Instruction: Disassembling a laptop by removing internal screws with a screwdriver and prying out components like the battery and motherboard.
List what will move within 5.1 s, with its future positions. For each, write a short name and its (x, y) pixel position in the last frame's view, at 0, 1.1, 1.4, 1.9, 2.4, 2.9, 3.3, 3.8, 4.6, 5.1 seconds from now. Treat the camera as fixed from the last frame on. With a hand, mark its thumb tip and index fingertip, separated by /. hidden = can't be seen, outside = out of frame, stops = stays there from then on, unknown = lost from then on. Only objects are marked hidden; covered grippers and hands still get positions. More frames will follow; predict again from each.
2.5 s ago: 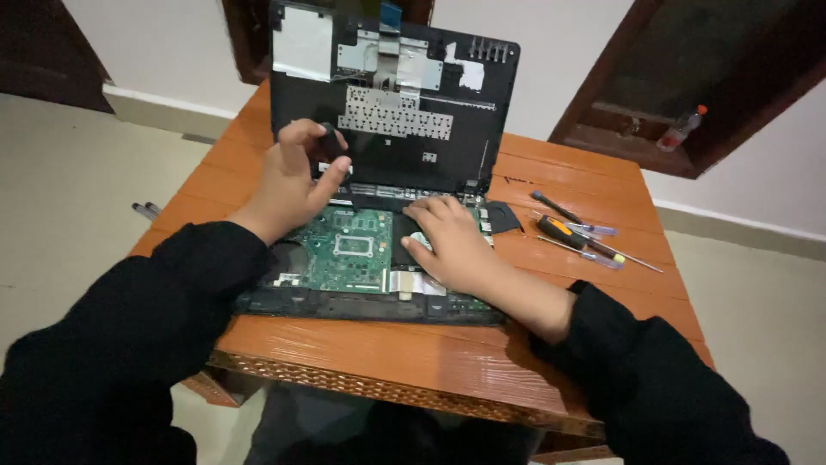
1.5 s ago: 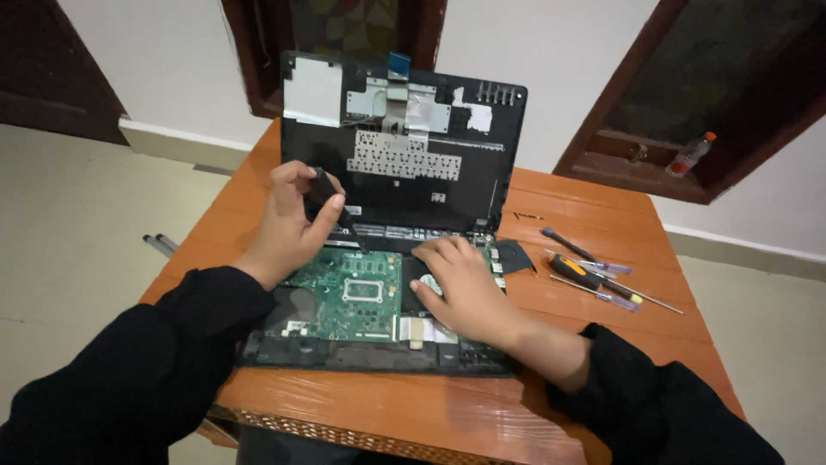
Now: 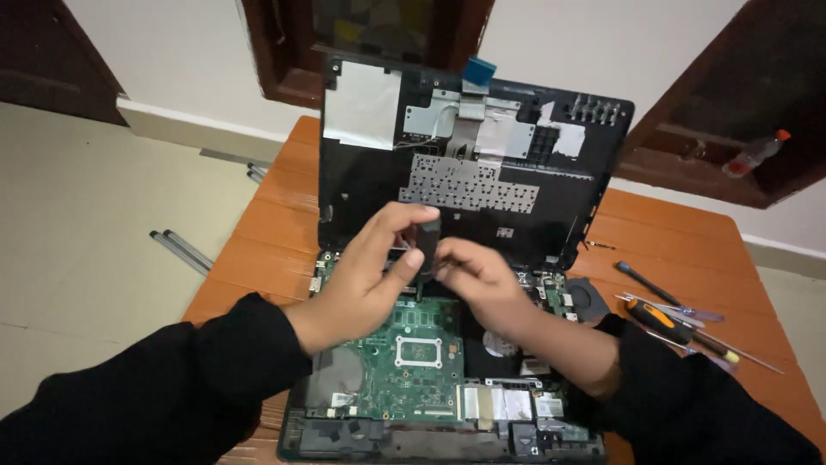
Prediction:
black-handled screwdriver: (426, 251) (438, 261) (437, 256) (441, 257) (442, 278) (451, 271) (446, 276) (459, 258) (469, 266) (433, 263)
left hand: (418, 250)/(435, 213) (438, 272)/(442, 238) (423, 258)/(445, 229) (442, 269)/(453, 246) (428, 279)/(451, 272) (387, 236)/(404, 224) (390, 234)/(405, 219) (385, 230)/(404, 225) (330, 171)/(352, 180) (331, 170)/(350, 159)
right hand: (439, 272)/(424, 265) (408, 294)/(409, 266) (407, 297)/(411, 279) (405, 309)/(408, 254) (459, 275)/(433, 255) (446, 273)/(449, 244) (418, 292)/(418, 254) (435, 265)/(462, 225) (445, 259)/(473, 243) (422, 284)/(421, 242)

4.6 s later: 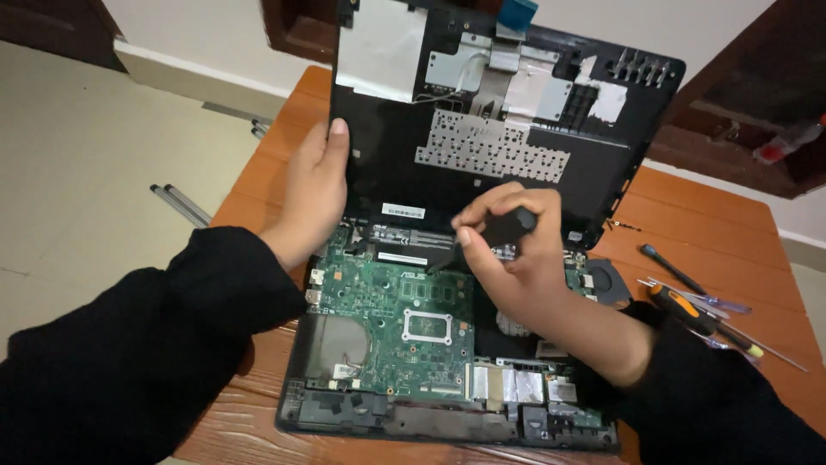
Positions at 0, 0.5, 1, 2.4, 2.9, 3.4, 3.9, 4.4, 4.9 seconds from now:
black-handled screwdriver: (490, 236) (454, 230) (461, 240) (466, 220) (453, 222) (470, 235) (463, 196) (467, 215) (468, 225)
left hand: (338, 120)/(361, 134) (338, 118)/(360, 109) stops
right hand: (463, 227)/(497, 210) (438, 253)/(443, 204) (463, 257)/(433, 237) (463, 234)/(429, 209) (450, 210)/(417, 226) (437, 263)/(447, 237) (501, 167)/(447, 166) (439, 233)/(452, 210) (426, 226)/(415, 237)

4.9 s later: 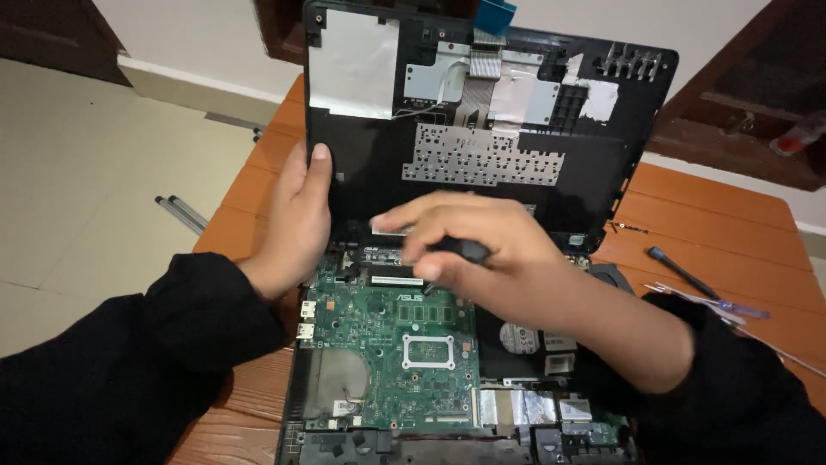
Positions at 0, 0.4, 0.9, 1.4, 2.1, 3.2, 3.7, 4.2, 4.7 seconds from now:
black-handled screwdriver: (457, 254) (437, 243) (466, 244) (495, 255) (497, 260) (552, 256) (588, 222) (589, 260) (540, 294)
left hand: (320, 148)/(340, 133) (318, 148)/(341, 136) (317, 150)/(341, 137) (310, 144)/(335, 134) (313, 146)/(315, 131) (408, 291)/(426, 293) (417, 282)/(426, 287) (401, 290)/(424, 293) (400, 292)/(422, 295)
right hand: (412, 262)/(402, 269) (458, 220)/(395, 241) (431, 281)/(456, 245) (461, 266)/(446, 268) (467, 274)/(452, 274) (519, 254)/(498, 261) (535, 229)/(574, 174) (544, 283)/(549, 273) (541, 309)/(540, 299)

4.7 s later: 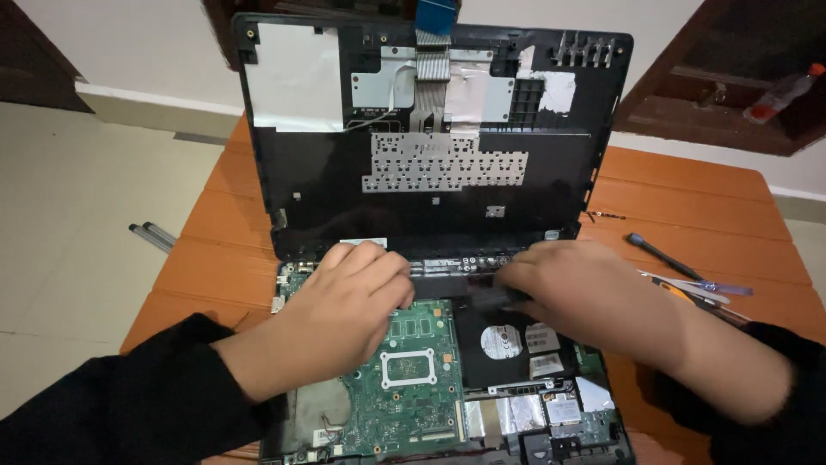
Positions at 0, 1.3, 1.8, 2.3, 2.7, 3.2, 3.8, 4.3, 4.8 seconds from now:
black-handled screwdriver: (521, 292) (514, 302) (510, 309) (520, 317) (518, 310) (520, 314) (512, 290) (505, 297) (515, 273)
right hand: (523, 307)/(521, 297) (534, 314)/(504, 307) (534, 322)/(498, 310) (546, 329)/(488, 309) (549, 316)/(479, 293) (547, 326)/(499, 316) (538, 304)/(538, 314) (532, 309)/(520, 313) (518, 293)/(518, 295)

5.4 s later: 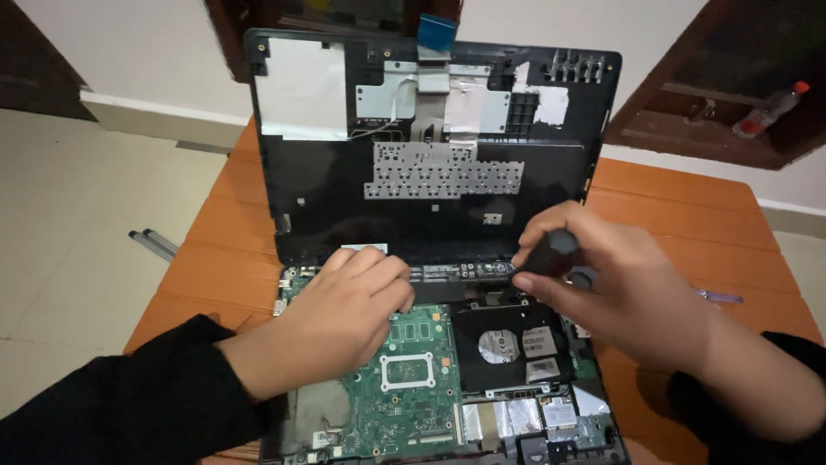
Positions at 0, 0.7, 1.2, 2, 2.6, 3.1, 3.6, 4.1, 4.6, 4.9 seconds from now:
black-handled screwdriver: (545, 257) (530, 257) (553, 260) (535, 266) (554, 249) (549, 243) (559, 248) (570, 245) (583, 226) (588, 221)
right hand: (521, 284)/(524, 251) (506, 281)/(513, 257) (525, 283)/(535, 256) (508, 288)/(515, 265) (523, 273)/(536, 248) (522, 271)/(533, 219) (534, 270)/(544, 241) (549, 263)/(556, 239) (566, 245)/(572, 218) (566, 233)/(575, 218)

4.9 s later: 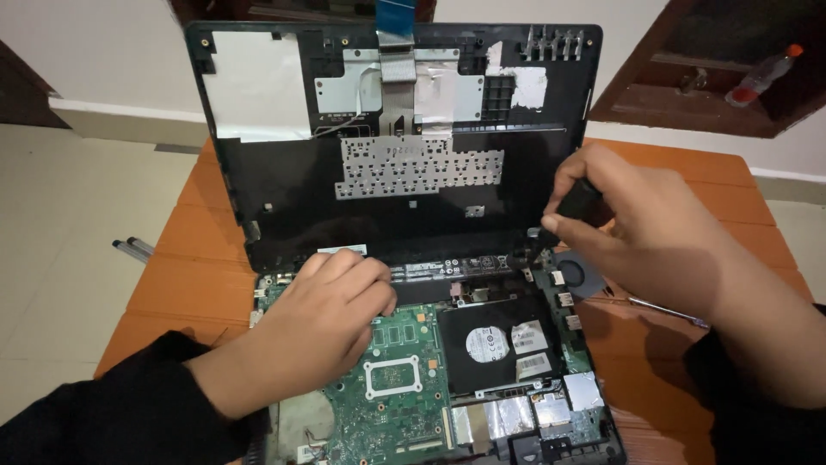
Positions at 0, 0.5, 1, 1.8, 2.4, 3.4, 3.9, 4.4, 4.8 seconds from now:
black-handled screwdriver: (576, 208) (557, 232) (587, 220) (587, 225) (587, 231) (600, 249) (542, 281) (489, 274) (483, 268)
left hand: (352, 318)/(380, 315) (354, 318)/(380, 315) (358, 323)/(383, 314) (357, 317)/(384, 313) (357, 322)/(382, 314) (355, 318)/(381, 313) (364, 314)/(381, 313) stops
right hand: (553, 222)/(562, 205) (539, 259)/(542, 230) (565, 242)/(570, 196) (564, 246)/(573, 209) (582, 250)/(562, 208) (568, 285)/(617, 244) (520, 311)/(533, 261) (492, 294)/(494, 245) (464, 294)/(473, 238)

